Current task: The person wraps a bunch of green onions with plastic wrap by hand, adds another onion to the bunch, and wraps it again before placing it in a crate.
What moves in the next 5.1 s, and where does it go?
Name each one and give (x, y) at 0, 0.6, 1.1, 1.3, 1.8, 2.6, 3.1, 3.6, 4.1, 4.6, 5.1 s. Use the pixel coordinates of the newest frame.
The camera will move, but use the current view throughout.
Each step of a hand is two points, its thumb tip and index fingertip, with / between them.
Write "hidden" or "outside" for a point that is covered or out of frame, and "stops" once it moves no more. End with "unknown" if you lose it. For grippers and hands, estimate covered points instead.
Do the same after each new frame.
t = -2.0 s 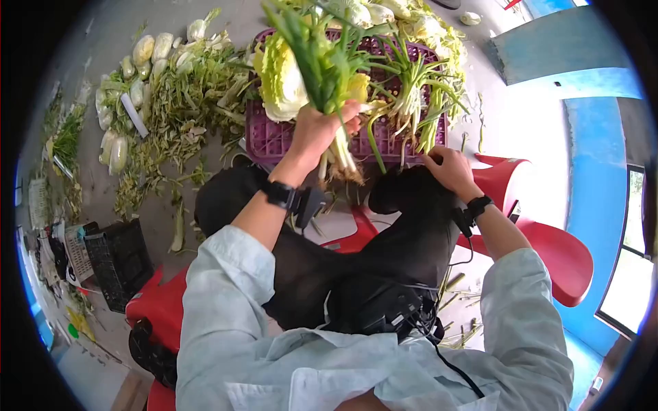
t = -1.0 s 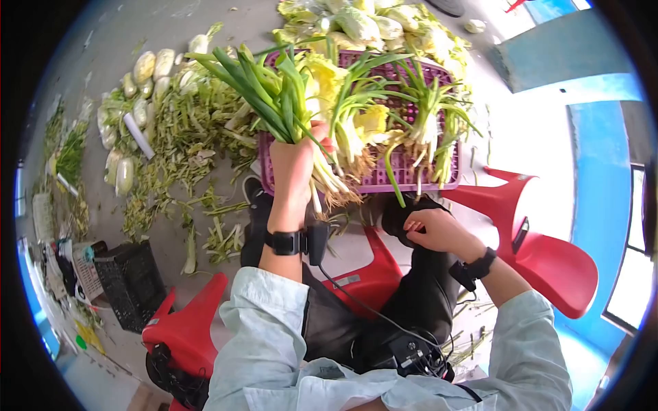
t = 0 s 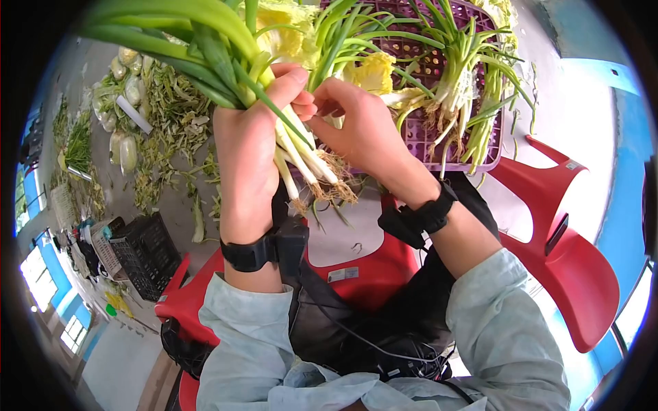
large bunch of thick green onions: (247, 84) (271, 87) (296, 83) (298, 83) (243, 77) (246, 82) (259, 81) stops
single thick green onion: (323, 67) (351, 79) (333, 71) (328, 59) hidden hidden hidden hidden hidden hidden hidden
bunch of thin curved green onions: (344, 51) (344, 51) (344, 51) (344, 51) (344, 51) (335, 61) (336, 64) (333, 60) (336, 61) stops
left hand: (296, 74)/(296, 71) (316, 81)/(317, 79) (339, 83)/(334, 68) (343, 80)/(343, 73) (282, 65)/(283, 63) (289, 70)/(286, 65) (297, 72)/(298, 68) stops
right hand: (313, 121)/(321, 107) (341, 109)/(336, 92) (338, 102)/(338, 77) (341, 101)/(340, 74) (359, 88)/(358, 78) (355, 98)/(367, 69) (363, 71)/(353, 78) (361, 70)/(326, 78) (363, 81)/(350, 79) (405, 48)/(409, 44) (362, 80)/(354, 71)

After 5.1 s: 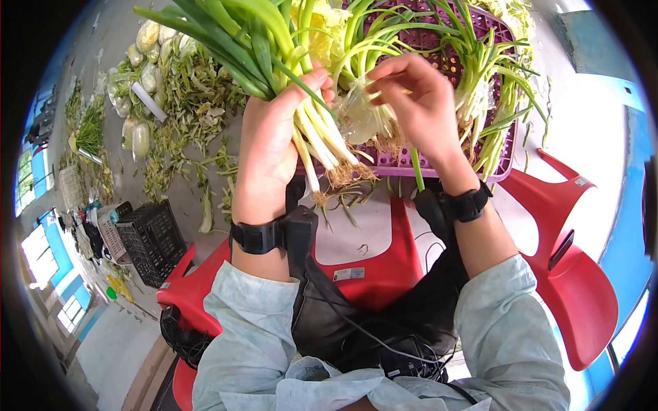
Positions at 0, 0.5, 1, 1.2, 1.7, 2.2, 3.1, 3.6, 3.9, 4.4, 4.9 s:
large bunch of thick green onions: (278, 77) (291, 92) (308, 89) (323, 87) (315, 86) (295, 85) (274, 93) (250, 86) (252, 85) (207, 100) (155, 101)
bunch of thin curved green onions: (360, 64) (360, 64) (360, 64) (360, 64) (360, 64) (360, 64) (372, 69) (362, 60) (360, 61) (369, 47) (370, 55)
clear plastic wrap: (352, 108) (352, 108) (348, 122) (346, 127) (343, 139) (336, 135) (323, 126) (302, 124) (300, 128) (264, 139) (212, 118)
left hand: (319, 71)/(317, 68) (330, 114)/(327, 100) (338, 111)/(341, 103) (346, 114)/(354, 108) (338, 109)/(346, 105) (335, 96)/(332, 88) (310, 116)/(309, 101) (282, 100)/(281, 91) (286, 97)/(283, 88) (239, 114)/(237, 104) (163, 106)/(171, 95)
right hand: (383, 84)/(375, 75) (387, 106)/(378, 84) (386, 89)/(386, 82) (382, 92)/(383, 83) (405, 75)/(413, 69) (359, 98)/(380, 82) (381, 102)/(400, 73) (380, 99)/(396, 74) (365, 119)/(386, 75) (388, 96)/(399, 65) (383, 87)/(396, 73)

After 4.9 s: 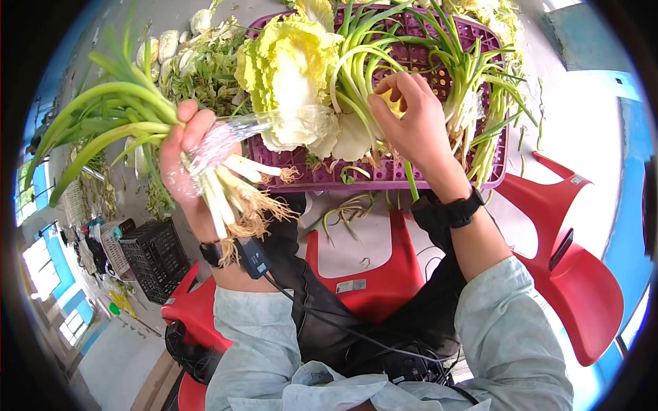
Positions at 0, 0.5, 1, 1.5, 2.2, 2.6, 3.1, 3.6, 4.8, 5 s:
large bunch of thick green onions: (164, 125) (259, 109) (284, 104) (267, 105) (294, 104) (300, 105) (306, 102) (333, 113) (322, 107) (307, 100)
clear plastic wrap: (218, 142) (290, 154) (335, 141) (345, 129) (341, 209) (354, 239) (315, 156) (353, 149) (339, 148) (335, 136)
left hand: (172, 130)/(179, 119) (272, 118)/(283, 106) (306, 112)/(310, 110) (297, 98)/(298, 95) (324, 98)/(322, 94) (334, 102)/(334, 96) (330, 102)/(341, 96) (365, 158)/(364, 109) (328, 126)/(341, 90) (311, 111)/(327, 76)
right hand: (374, 106)/(385, 91) (330, 155)/(329, 123) (359, 126)/(351, 120) (353, 133)/(355, 123) (359, 244)/(338, 232) (379, 230)/(337, 214) (335, 143)/(336, 130) (343, 137)/(354, 123) (366, 108)/(382, 92) (378, 104)/(387, 102)

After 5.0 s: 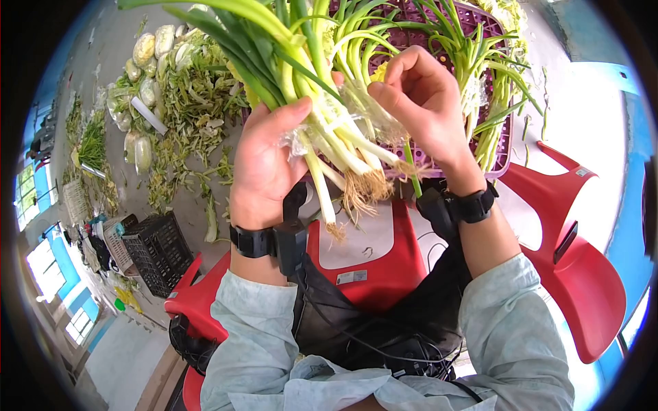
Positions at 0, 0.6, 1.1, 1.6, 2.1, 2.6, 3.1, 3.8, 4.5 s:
large bunch of thick green onions: (298, 87) (318, 93) (339, 100) (385, 93) (391, 83) (388, 71) (372, 75) (361, 82) (356, 84)
clear plastic wrap: (329, 123) (331, 139) (355, 130) (380, 122) (353, 119) (345, 104) (355, 98) (363, 115) (376, 125)
left hand: (301, 98)/(319, 62) (326, 105)/(336, 73) (359, 117)/(341, 70) (353, 105)/(356, 88) (334, 104)/(330, 107) (335, 101)/(327, 111) (340, 105)/(343, 111) (360, 125)/(367, 125) (370, 148)/(388, 118)
right hand: (374, 89)/(383, 87) (344, 117)/(327, 102) (343, 147)/(333, 103) (368, 118)/(354, 85) (377, 105)/(366, 74) (377, 85)/(375, 69) (358, 99)/(371, 72) (357, 112)/(359, 68) (353, 123)/(366, 70)

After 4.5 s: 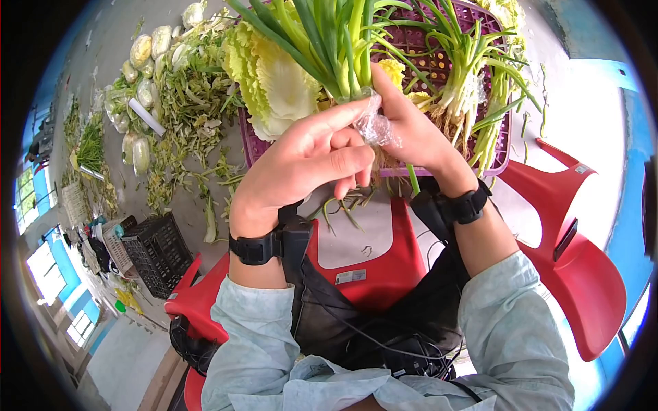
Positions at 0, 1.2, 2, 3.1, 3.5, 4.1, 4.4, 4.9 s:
large bunch of thick green onions: (352, 82) (319, 77) (299, 82) (324, 89) (316, 78) (327, 80) (328, 77) (325, 88)
clear plastic wrap: (372, 123) (345, 90) (319, 98) (333, 113) (334, 99) (348, 95) (343, 92) (330, 111)
left hand: (366, 148)/(384, 117) (336, 94)/(332, 63) (341, 96)/(308, 61) (363, 123)/(354, 81) (354, 119)/(356, 67) (352, 106)/(339, 78) (347, 100)/(332, 60) (372, 117)/(340, 74)
right hand: (349, 122)/(363, 68) (365, 79)/(353, 64) (350, 91)/(340, 79) (352, 75)/(352, 75) (353, 73)/(360, 68) (355, 74)/(359, 69) (359, 78)/(357, 74) (360, 88)/(354, 88)

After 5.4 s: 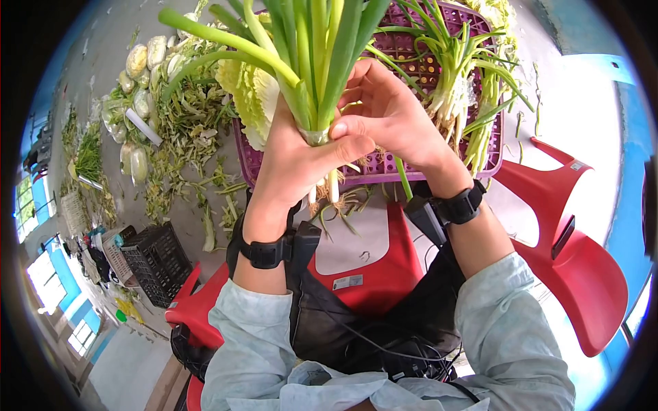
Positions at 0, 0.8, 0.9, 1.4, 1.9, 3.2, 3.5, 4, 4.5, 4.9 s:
large bunch of thick green onions: (314, 108) (270, 123) (291, 122) (441, 25) (414, 47) stops
bunch of thin curved green onions: (342, 57) (342, 57) (342, 57) (342, 57) (342, 57) (333, 69) (337, 75) stops
clear plastic wrap: (317, 134) (314, 140) (335, 140) (444, 50) (414, 71) stops
single thin green onion: hidden hidden hidden hidden hidden (311, 58) (308, 66) (313, 65) (285, 60) (240, 95)
left hand: (373, 139)/(339, 76) (306, 125)/(298, 65) (334, 133)/(319, 67) (319, 87)/(321, 75) (327, 98)/(326, 86) (332, 97)/(332, 87) (334, 105)/(328, 96) (326, 106)/(322, 92) (302, 93)/(288, 64) (288, 101)/(281, 81)
right hand: (333, 127)/(336, 88) (327, 178)/(313, 125) (327, 182)/(312, 133) (415, 59)/(446, 42) (412, 87)/(439, 60) (337, 127)/(345, 107) (349, 117)/(358, 100) (355, 106)/(366, 78) (346, 119)/(344, 86) (343, 121)/(343, 92)

